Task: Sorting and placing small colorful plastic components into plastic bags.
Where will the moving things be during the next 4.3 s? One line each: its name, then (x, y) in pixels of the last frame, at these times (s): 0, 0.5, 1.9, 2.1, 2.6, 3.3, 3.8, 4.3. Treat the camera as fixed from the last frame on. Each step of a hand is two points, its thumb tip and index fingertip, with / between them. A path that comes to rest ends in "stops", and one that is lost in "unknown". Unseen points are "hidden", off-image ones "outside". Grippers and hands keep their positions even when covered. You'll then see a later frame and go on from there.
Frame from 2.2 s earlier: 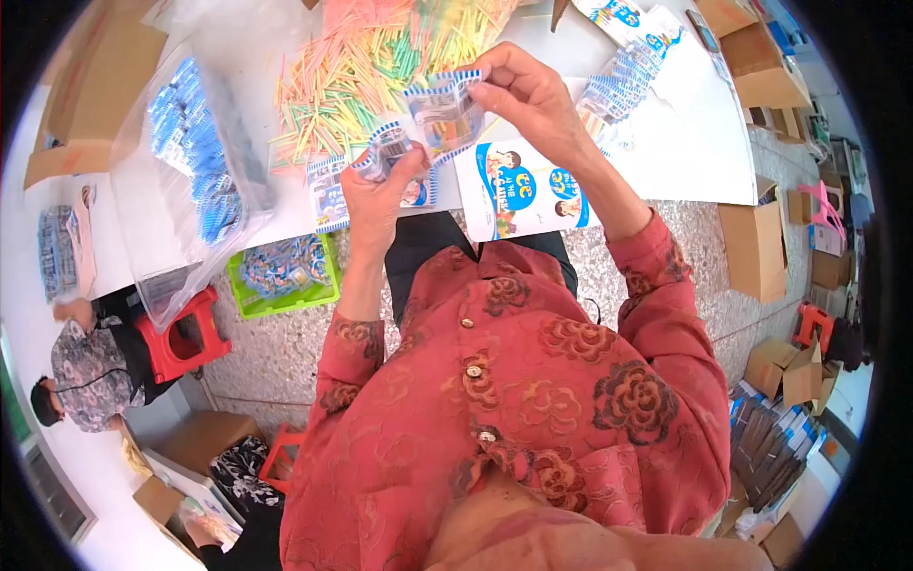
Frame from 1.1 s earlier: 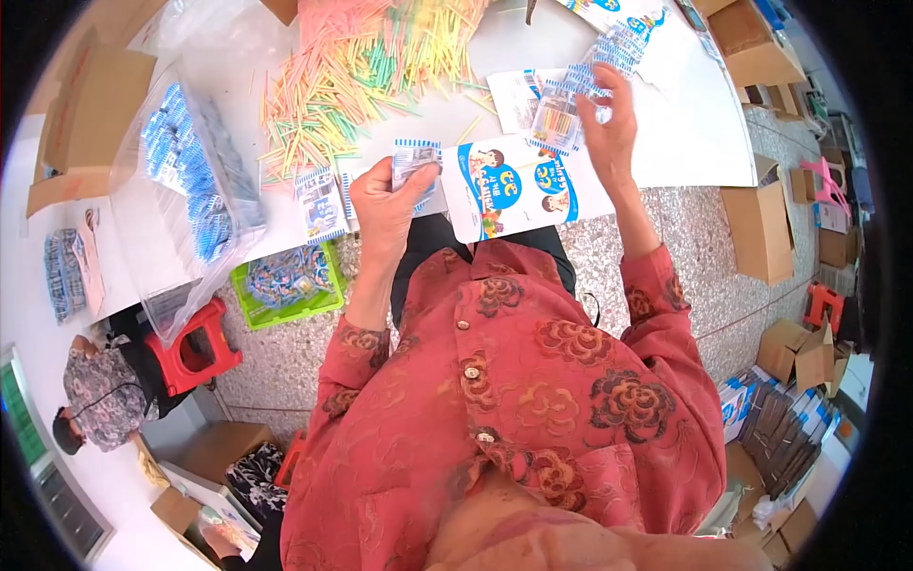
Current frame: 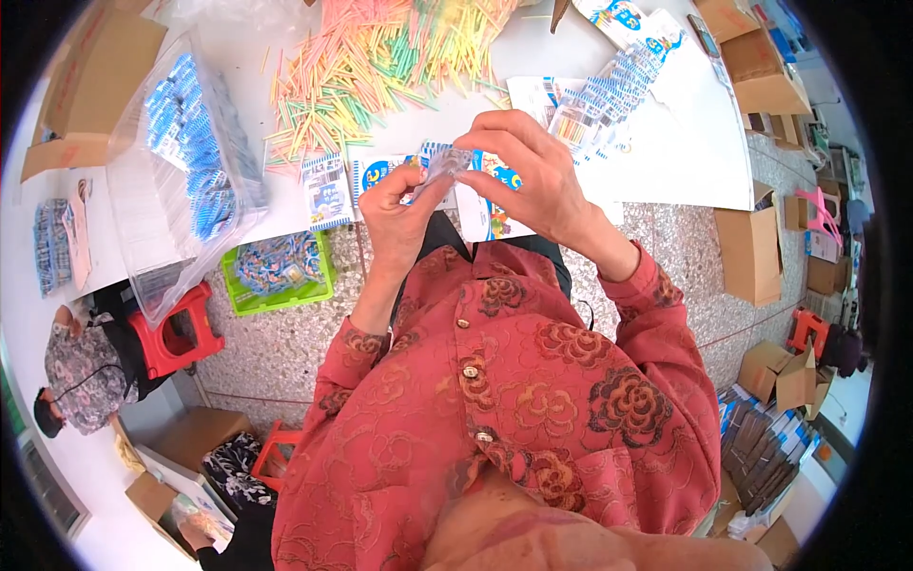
small blue-striped plastic bag: (441, 166) (435, 166) (322, 215) (322, 213) (327, 211) (328, 209) (335, 208) (361, 192)
bunch of colorful plastic sticks: hidden hidden hidden hidden hidden (333, 133) (408, 56) (462, 91)
left hand: (443, 182)/(433, 185) (438, 180)/(423, 185) (332, 224)/(327, 223) (330, 226)/(325, 223) (337, 223)/(333, 217) (340, 221)/(334, 210) (345, 218)/(339, 205) (371, 205)/(363, 190)
right hand: (468, 174)/(466, 143) (466, 178)/(460, 162) (364, 129)/(337, 133) (344, 131)/(326, 136) (361, 128)/(339, 134) (354, 132)/(347, 134) (398, 75)/(395, 70) (448, 99)/(447, 92)

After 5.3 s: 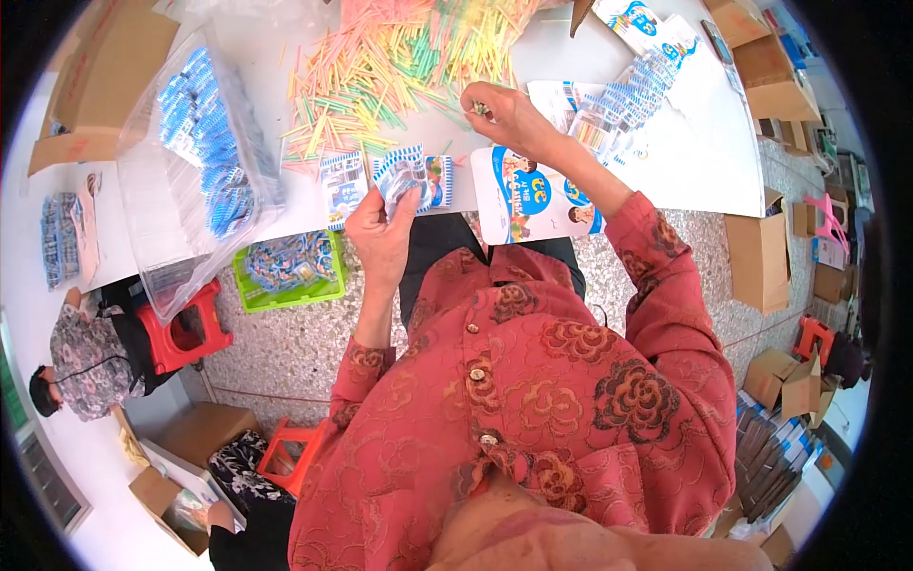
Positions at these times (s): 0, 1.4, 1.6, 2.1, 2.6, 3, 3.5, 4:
small blue-striped plastic bag: (402, 174) (429, 164) (436, 166) (446, 163) (442, 161) (454, 130) (448, 124) (447, 122)
bunch of colorful plastic sticks: (479, 110) (497, 123) (493, 114) (475, 126) (471, 136) (457, 133) stops
left hand: (413, 192)/(406, 176) (438, 179)/(420, 189) (441, 181)/(420, 187) (448, 184)/(429, 191) (452, 174)/(442, 170) (464, 146)/(461, 134) (426, 120)/(449, 120) (458, 146)/(452, 131)
right hand: (471, 114)/(472, 106) (482, 131)/(479, 126) (476, 121)/(472, 116) (459, 136)/(454, 131) (456, 152)/(449, 139) (454, 93)/(441, 91) (476, 92)/(465, 79) (473, 109)/(472, 108)

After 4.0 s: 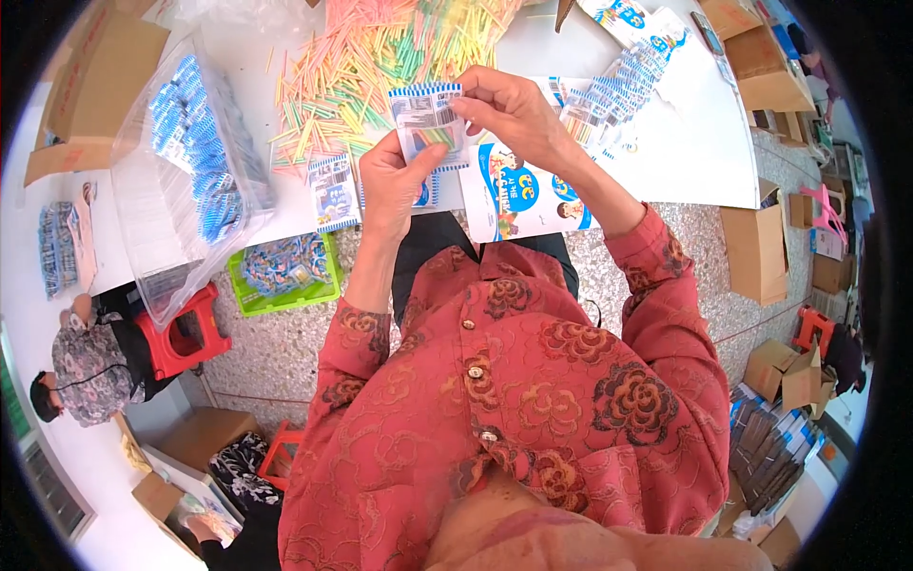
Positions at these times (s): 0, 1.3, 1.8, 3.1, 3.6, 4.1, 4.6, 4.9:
small blue-striped plastic bag: (429, 121) (563, 136) (567, 132) (577, 132) (583, 134) (585, 132) hidden hidden
bunch of colorful plastic sticks: (434, 136) (563, 144) (564, 136) (575, 139) (579, 142) hidden hidden hidden
stack of filled blue-striped bags: (616, 90) (616, 90) (626, 98) (623, 98) (629, 110) (624, 119) (638, 97) (617, 97)
left hand: (441, 145)/(435, 130) (541, 151)/(531, 119) (558, 150)/(540, 105) (572, 153)/(562, 115) (573, 153)/(565, 115) (581, 146)/(576, 85) (599, 127)/(599, 73) (582, 126)/(579, 76)
right hand: (455, 107)/(453, 107) (577, 136)/(589, 120) (625, 116)/(643, 105) (638, 74)/(629, 65) (650, 99)/(631, 80) (604, 150)/(614, 95) (612, 130)/(626, 76) (594, 127)/(602, 77)

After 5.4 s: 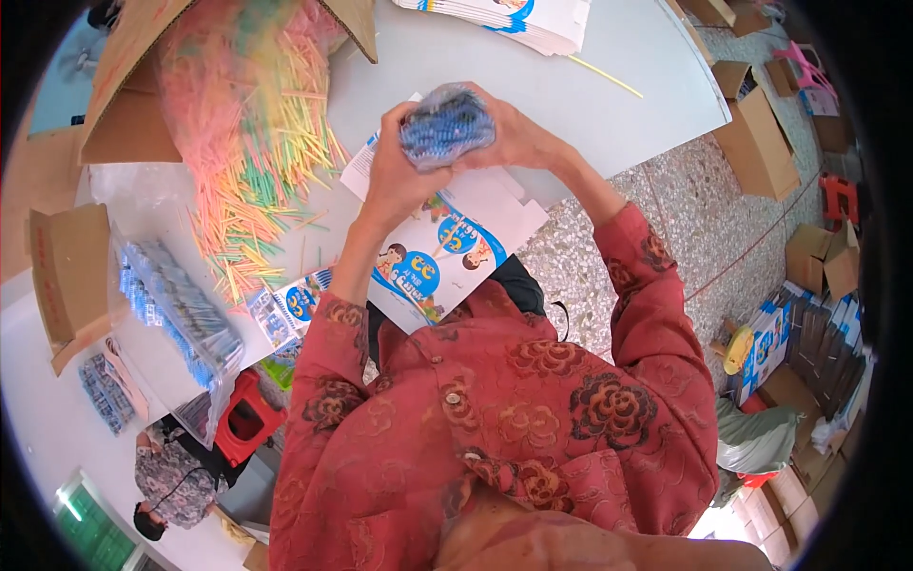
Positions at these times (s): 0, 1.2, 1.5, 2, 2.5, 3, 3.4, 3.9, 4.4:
stack of filled blue-striped bags: (447, 127) (445, 132) (452, 126) (444, 98) (135, 323) (179, 299) (178, 295) (178, 292) (185, 290)
left hand: (460, 168)/(418, 105) (462, 175)/(407, 108) (458, 166)/(416, 111) (448, 158)/(384, 102) (144, 337)/(123, 339) (185, 319)/(166, 311) (182, 310)/(166, 303) (179, 305)/(166, 302) (152, 322)/(165, 292)
right hand: (461, 167)/(443, 97) (451, 174)/(444, 93) (453, 163)/(441, 99) (430, 155)/(412, 68) (478, 107)/(461, 74) (526, 102)/(517, 87) (539, 103)/(530, 92) (552, 108)/(543, 95) (556, 111)/(548, 98)

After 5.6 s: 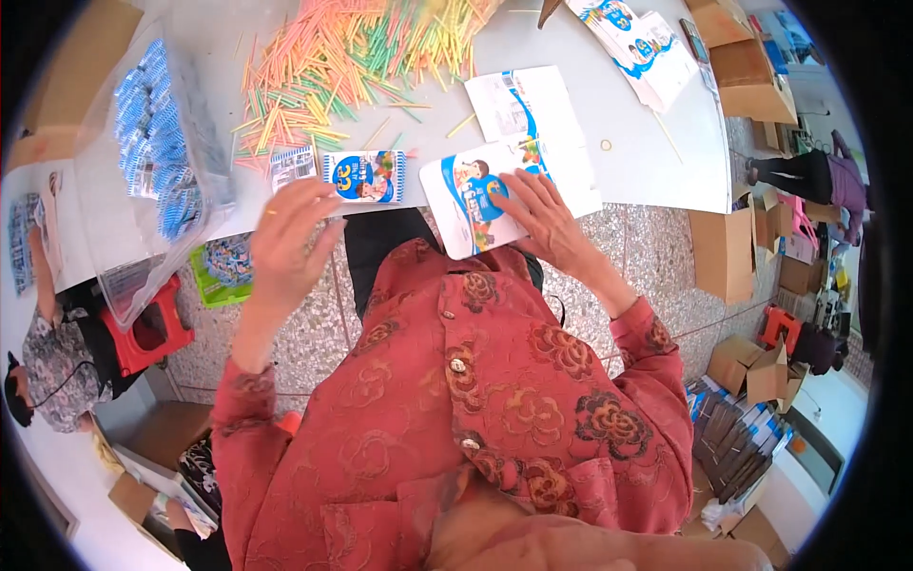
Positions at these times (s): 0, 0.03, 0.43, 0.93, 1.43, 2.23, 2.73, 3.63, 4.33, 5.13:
flat white and blue printed carton: (492, 193) (491, 190) (479, 157) (477, 154) (477, 154) (470, 162) stops
small blue-striped plastic bag: (292, 167) (292, 167) (292, 167) (302, 180) (302, 179) (395, 162) (395, 151) (393, 160) (353, 170) (393, 186)
small blue-striped plastic bag: hidden hidden hidden hidden hidden (412, 164) (419, 149) (422, 154) (410, 158) (392, 166)
left hand: (317, 223)/(317, 197) (335, 223)/(336, 200) (324, 195)/(315, 174) (302, 190)/(275, 189) (291, 180)/(271, 182) (396, 181)/(383, 175) (400, 173)/(384, 181) (396, 178)/(371, 192) (366, 181)/(341, 197) (404, 190)/(388, 191)
right hand: (518, 238)/(494, 199) (515, 234)/(495, 192) (494, 209)/(479, 160) (485, 198)/(475, 161) (486, 191)/(472, 160) (403, 155)/(404, 140) (434, 154)/(423, 110) (428, 156)/(438, 144) (416, 139)/(421, 125) (418, 192)/(413, 185)

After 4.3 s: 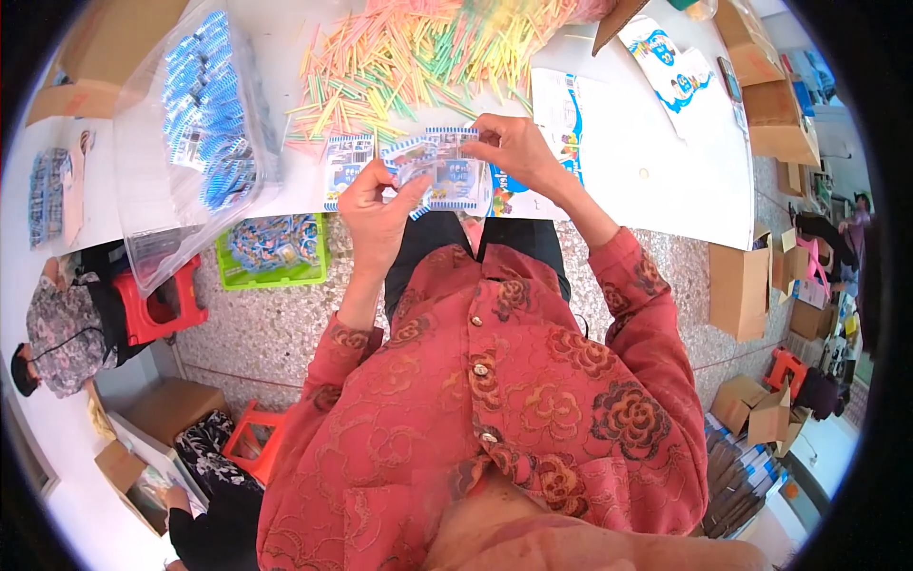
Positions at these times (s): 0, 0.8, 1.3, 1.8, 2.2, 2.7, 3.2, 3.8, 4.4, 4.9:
small blue-striped plastic bag: (409, 166) (450, 185) (411, 162) (373, 177) (375, 174) (376, 177) (377, 175) (405, 156) (452, 135) (452, 131)
bunch of colorful plastic sticks: hidden hidden hidden hidden hidden (415, 52) (420, 65) (471, 77) (482, 84) (475, 98)
left hand: (419, 179)/(393, 191) (455, 192)/(441, 191) (424, 180)/(414, 184) (388, 185)/(374, 197) (387, 188)/(377, 171) (389, 187)/(380, 196) (392, 186)/(384, 190) (413, 167)/(400, 170) (451, 153)/(444, 150) (457, 144)/(452, 141)
right hand: (468, 146)/(473, 133) (474, 193)/(471, 185) (456, 108)/(451, 99) (394, 84)/(418, 77) (402, 72)/(405, 69) (406, 77)/(405, 75) (423, 72)/(428, 69) (457, 76)/(468, 82) (464, 100)/(464, 97) (461, 112)/(458, 99)

